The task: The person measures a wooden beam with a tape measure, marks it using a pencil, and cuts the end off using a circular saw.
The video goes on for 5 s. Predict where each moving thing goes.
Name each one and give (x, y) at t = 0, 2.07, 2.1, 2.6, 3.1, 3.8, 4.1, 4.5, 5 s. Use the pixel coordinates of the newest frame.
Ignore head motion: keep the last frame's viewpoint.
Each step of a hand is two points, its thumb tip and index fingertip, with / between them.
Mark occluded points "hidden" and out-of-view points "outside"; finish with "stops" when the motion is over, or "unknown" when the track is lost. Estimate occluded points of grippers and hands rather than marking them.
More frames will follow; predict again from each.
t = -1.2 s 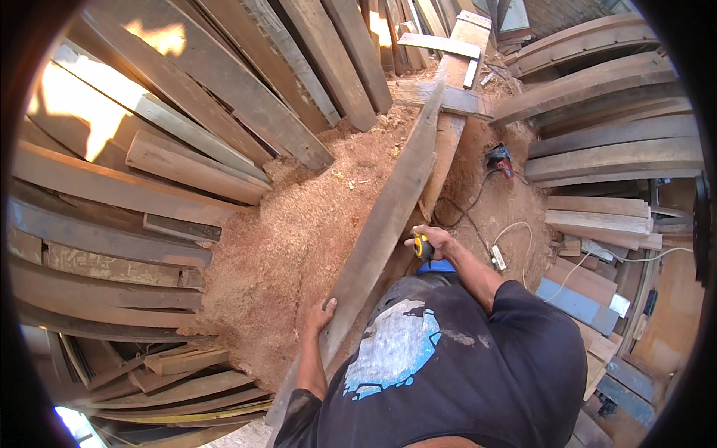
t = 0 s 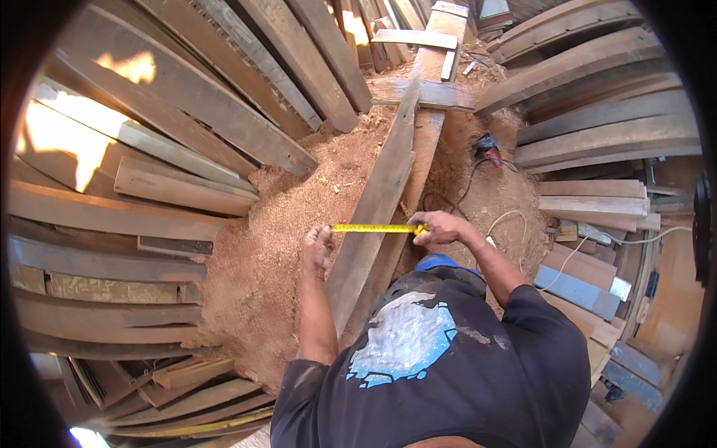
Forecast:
yellow tape measure: (421, 230) (462, 90) (466, 89) (408, 171) (386, 201) (393, 190) (393, 179) (351, 246) (377, 167)
long tapered wooden beam: (367, 218) (393, 157) (392, 157) (365, 231) stops
left hand: (326, 230)/(325, 230) (402, 201)/(366, 167) (402, 201)/(366, 167) (385, 160)/(398, 155) (373, 208)/(376, 199) (341, 302)/(340, 295) (330, 368)/(334, 355) (384, 265)/(388, 260) (381, 263)/(361, 279)
right hand: (416, 244)/(411, 226) (460, 74)/(452, 82) (462, 73)/(453, 82) (398, 160)/(391, 162) (395, 206)/(371, 192) (402, 192)/(387, 195) (400, 185)/(389, 186) (359, 254)/(347, 248) (386, 171)/(370, 163)

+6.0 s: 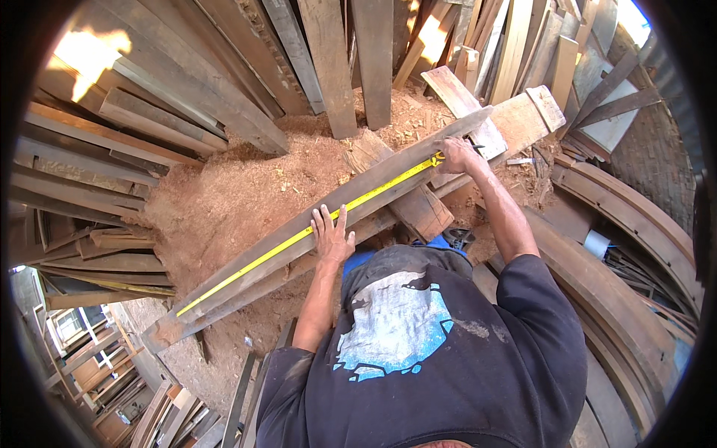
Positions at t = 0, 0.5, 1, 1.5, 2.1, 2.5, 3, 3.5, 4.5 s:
dark pencil: (476, 147) (474, 143) (481, 155) (473, 167) (463, 181) (443, 166) (428, 171) (426, 171) (432, 147)
left hand: (351, 235)/(343, 205) (364, 221)/(362, 191) stops
right hand: (440, 171)/(434, 145) (437, 168)/(435, 141) (438, 176)/(440, 144) (432, 165)/(440, 143) (449, 181)/(448, 174) (427, 165)/(430, 163) (420, 174)/(420, 168) (417, 174)/(418, 168) (437, 172)/(424, 150)

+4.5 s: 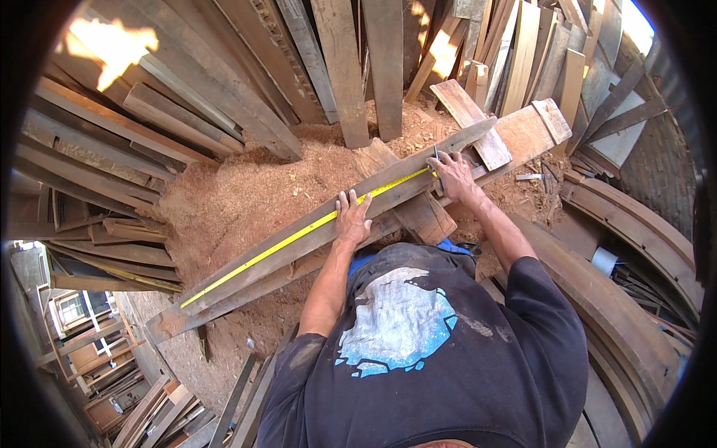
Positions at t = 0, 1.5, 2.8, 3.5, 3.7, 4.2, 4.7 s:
yellow tape measure: (436, 170) (430, 175) (436, 169) (433, 169) (433, 169) (430, 178) (422, 181)
dark pencil: (437, 155) (435, 160) (430, 183) (430, 180) (430, 181) (442, 173) hidden
right hand: (442, 180)/(430, 158) (437, 184)/(426, 162) (425, 184)/(424, 177) (424, 180)/(423, 176) (422, 183)/(421, 176) (425, 174)/(423, 168) (426, 193)/(421, 174)

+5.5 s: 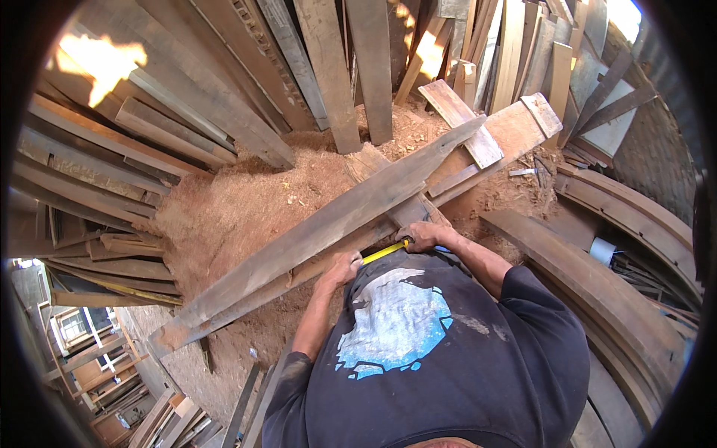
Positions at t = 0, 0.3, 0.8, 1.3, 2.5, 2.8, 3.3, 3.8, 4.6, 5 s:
yellow tape measure: (408, 242) (445, 206) (510, 138) stops
short wooden guide board: (460, 121) (460, 121) (460, 121) (460, 121) (457, 157) (485, 209) (515, 221) (384, 186) (390, 168) (391, 167)
left hand: (362, 263)/(360, 262) (371, 233)/(361, 203) (350, 241)/(339, 200) (345, 247)/(330, 207) (346, 243)/(337, 197) (348, 237)/(342, 191) (357, 230)/(354, 184) (365, 243)/(360, 203) (377, 242)/(391, 217) (380, 241)/(394, 216)
right hand: (407, 248)/(399, 240) (443, 212)/(440, 205) (501, 141)/(514, 141) (516, 133)/(524, 135) (479, 211)/(490, 208) (486, 266)/(489, 266) (504, 276)/(491, 274) (401, 232)/(395, 231) (395, 216)/(396, 215) (399, 214)/(398, 213)

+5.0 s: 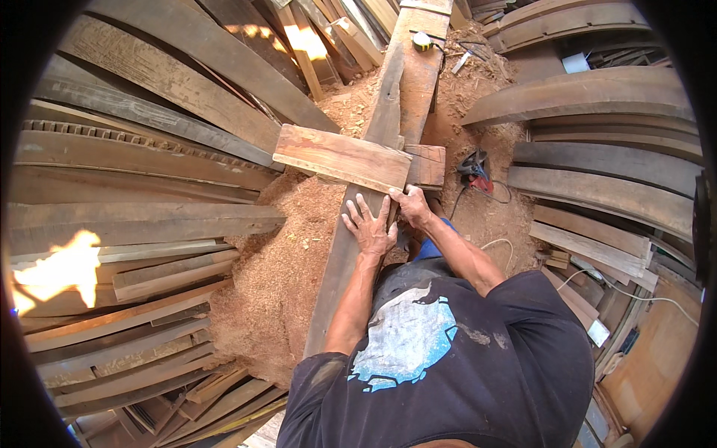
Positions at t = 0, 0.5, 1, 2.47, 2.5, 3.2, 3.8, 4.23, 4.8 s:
short wooden guide board: (343, 158) (344, 156) (324, 163) stops
red circular saw: (476, 171) (476, 171) (476, 171) (485, 178) (485, 177) (519, 170) (510, 172) (444, 161) (445, 163)
left hand: (394, 228)/(386, 196) (392, 223)/(388, 193) (383, 230)/(377, 202) (375, 257)/(373, 234) (376, 258)/(373, 234) (377, 244)/(372, 214) (384, 239)/(378, 208) (390, 232)/(384, 201) (390, 238)/(352, 215)
right hand: (390, 191)/(390, 191) (388, 186)/(389, 187) (465, 224)/(471, 226) (477, 201)/(472, 195) (478, 197)/(473, 192) (529, 171)/(529, 174) (521, 184)/(516, 172) (466, 182)/(458, 162) (459, 184)/(450, 169)

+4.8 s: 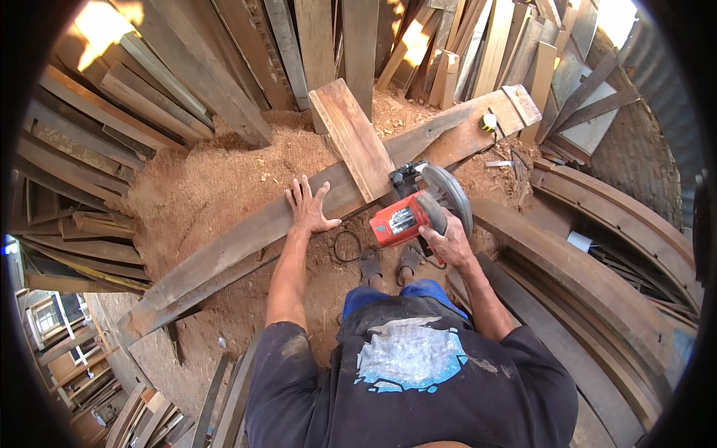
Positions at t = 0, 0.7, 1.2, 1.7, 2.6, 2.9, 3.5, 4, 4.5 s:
red circular saw: (422, 209) (403, 209) (394, 206) (389, 198) (381, 186) (380, 182) (376, 174) (371, 165) (365, 153)
right hand: (423, 229)/(425, 215) (405, 233)/(407, 221) (395, 234)/(395, 226) (392, 225)/(389, 217) (384, 209)/(384, 204) (383, 205)/(383, 200) (377, 194)/(377, 189) (372, 185)/(371, 179) (364, 169)/(366, 165)

